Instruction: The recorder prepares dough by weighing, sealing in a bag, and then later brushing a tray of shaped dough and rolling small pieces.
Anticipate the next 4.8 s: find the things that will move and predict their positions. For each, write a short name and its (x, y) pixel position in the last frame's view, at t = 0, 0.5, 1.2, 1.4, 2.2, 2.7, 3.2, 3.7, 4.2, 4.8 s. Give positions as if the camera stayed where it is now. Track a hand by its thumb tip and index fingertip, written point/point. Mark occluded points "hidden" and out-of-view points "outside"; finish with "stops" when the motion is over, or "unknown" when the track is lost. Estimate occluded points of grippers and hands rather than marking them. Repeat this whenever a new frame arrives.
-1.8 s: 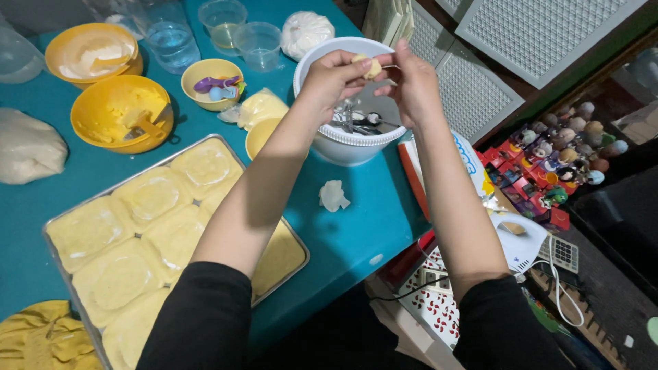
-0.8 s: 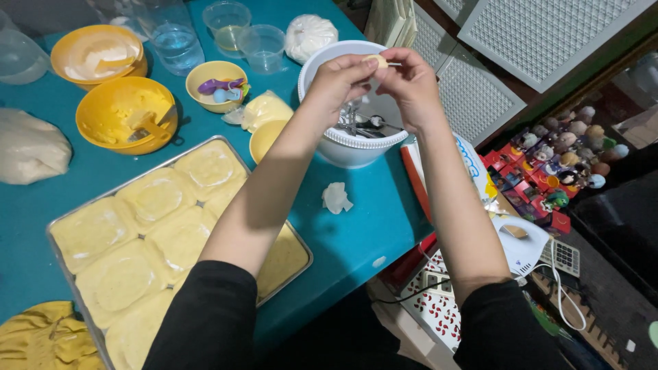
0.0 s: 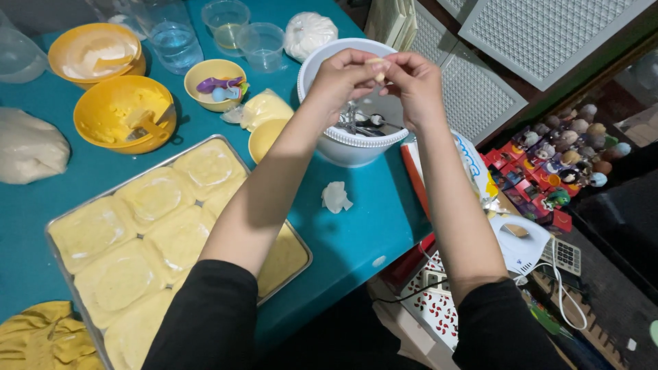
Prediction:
left hand: (376, 65)/(375, 61) (368, 55)/(378, 60) (371, 59)/(379, 59) (370, 56)/(380, 50) (369, 54)/(374, 56) (370, 62)/(374, 57) (369, 65)/(372, 60) (369, 57)/(375, 62) (377, 68)/(394, 62) (311, 108)/(335, 92)
right hand: (390, 62)/(386, 61) (383, 75)/(378, 54) (382, 70)/(381, 60) (392, 66)/(391, 59) (383, 67)/(382, 62) (385, 65)/(385, 62) (383, 69)/(389, 59) (383, 71)/(388, 62) (409, 61)/(416, 12) (308, 215)/(305, 111)

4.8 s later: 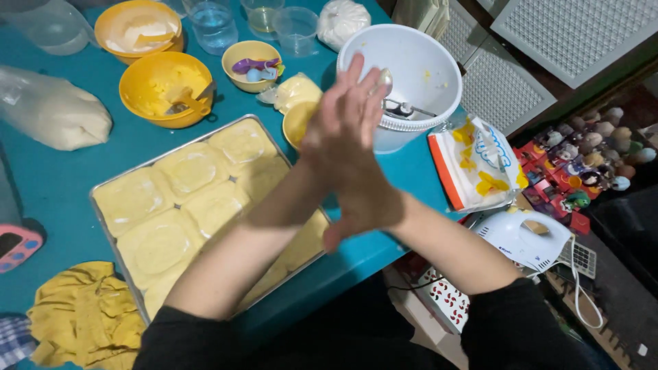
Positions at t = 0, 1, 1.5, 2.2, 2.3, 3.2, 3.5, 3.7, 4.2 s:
left hand: (342, 93)/(366, 78) (277, 229)/(294, 183) (266, 263)/(268, 204) (279, 223)/(301, 191) (275, 216)/(302, 192) (263, 228)/(291, 198) (262, 238)/(270, 191) (267, 216)/(294, 212) (235, 208)/(264, 200)
right hand: (338, 198)/(340, 93) (289, 315)/(266, 216) (278, 276)/(264, 187) (281, 241)/(265, 188) (276, 225)/(269, 160) (306, 260)/(265, 202) (321, 233)/(299, 197) (337, 216)/(312, 180) (295, 212)/(279, 141)

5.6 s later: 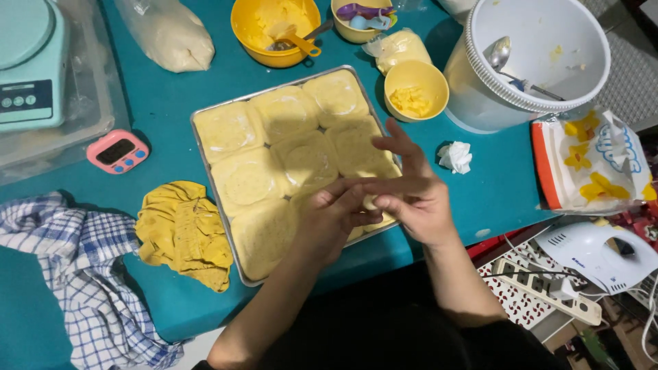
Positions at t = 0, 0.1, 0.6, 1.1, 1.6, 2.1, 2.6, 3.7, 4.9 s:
left hand: (355, 187)/(372, 184) (354, 189)/(371, 182) (349, 189)/(365, 196) (361, 194)/(373, 185) (361, 199)/(363, 186) (369, 221)/(366, 211) (244, 232)/(241, 192) (171, 222)/(185, 188) (175, 201)/(148, 173)
right hand: (376, 205)/(372, 185) (373, 202)/(374, 190) (374, 213)/(373, 193) (372, 202)/(375, 188) (366, 205)/(375, 193) (376, 225)/(380, 200) (640, 145)/(654, 135) (452, 144)/(459, 133) (557, 142)/(519, 109)

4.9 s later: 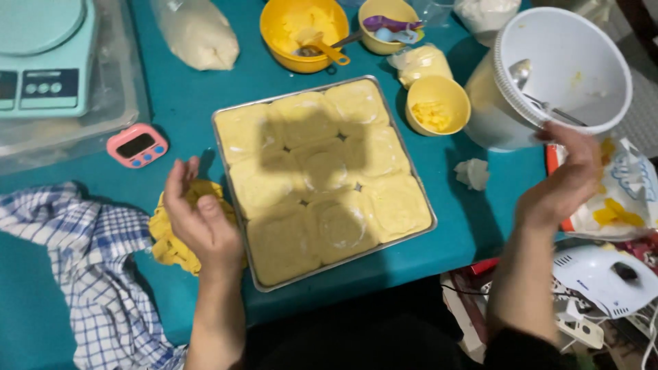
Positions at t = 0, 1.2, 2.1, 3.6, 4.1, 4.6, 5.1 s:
small pale yellow dough piece: hidden hidden hidden (317, 140) (330, 176) (315, 144) (325, 156)
left hand: (205, 194)/(179, 164) (207, 187)/(181, 165) (218, 187)/(194, 164) (309, 142)/(309, 132) (314, 155)/(322, 129) (305, 147)/(307, 136) (311, 149)/(315, 129)
right hand: (584, 163)/(545, 129) (508, 76)/(503, 73) (498, 85)/(498, 93) (329, 146)/(329, 136) (339, 173)/(331, 161) (333, 161)/(331, 142) (338, 159)/(338, 149)

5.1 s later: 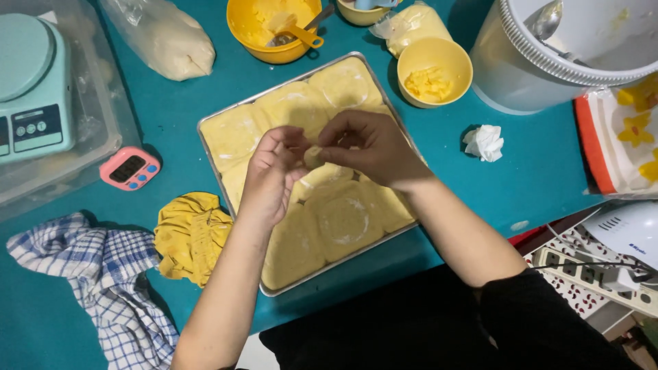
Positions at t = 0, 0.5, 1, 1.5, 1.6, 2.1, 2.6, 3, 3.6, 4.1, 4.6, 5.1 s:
small pale yellow dough piece: (313, 157) (307, 162) (311, 153) (311, 176) (314, 181) (309, 154) (308, 156) (314, 153) (308, 171) hidden hidden hidden
left hand: (299, 152)/(300, 130) (288, 156)/(302, 130) (308, 162)/(311, 143) (296, 163)/(305, 129) (303, 166)/(310, 124) (302, 161)/(299, 150) (307, 164)/(296, 149) (307, 166)/(301, 156) (290, 153)/(321, 139) (333, 196)/(334, 145) (301, 176)/(335, 143) (293, 181)/(326, 145)
right hand: (323, 159)/(321, 149) (323, 162)/(314, 143) (322, 157)/(324, 148) (326, 174)/(312, 150) (325, 183)/(312, 165) (314, 174)/(309, 159) (319, 164)/(312, 151) (317, 159)/(318, 141) (316, 170)/(315, 161) (299, 214)/(307, 136) (323, 193)/(325, 113) (294, 175)/(338, 142)

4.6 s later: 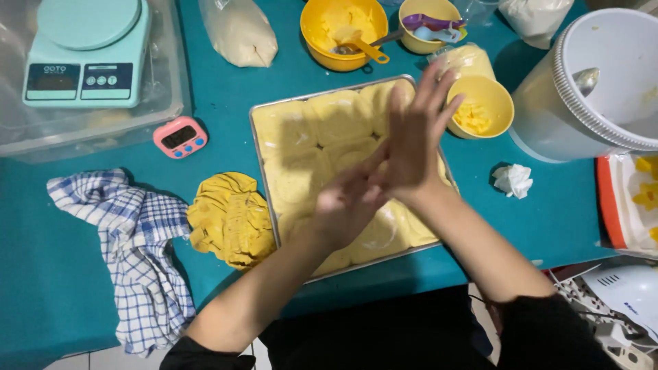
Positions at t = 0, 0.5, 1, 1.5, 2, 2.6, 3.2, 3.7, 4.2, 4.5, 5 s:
left hand: (352, 162)/(386, 140) (342, 166)/(374, 141) (364, 182)/(387, 151) (343, 172)/(378, 140) (363, 162)/(392, 147) (361, 159)/(404, 140) (365, 161)/(393, 145) (356, 163)/(378, 151) (351, 157)/(386, 146) (354, 157)/(379, 142) (363, 166)/(392, 160)
right hand: (358, 186)/(378, 111) (343, 161)/(387, 140) (404, 206)/(425, 181) (373, 177)/(394, 143) (348, 157)/(364, 110) (335, 195)/(348, 134) (330, 154)/(348, 113) (356, 156)/(354, 92) (344, 173)/(349, 94) (349, 172)/(355, 94) (348, 186)/(337, 119)

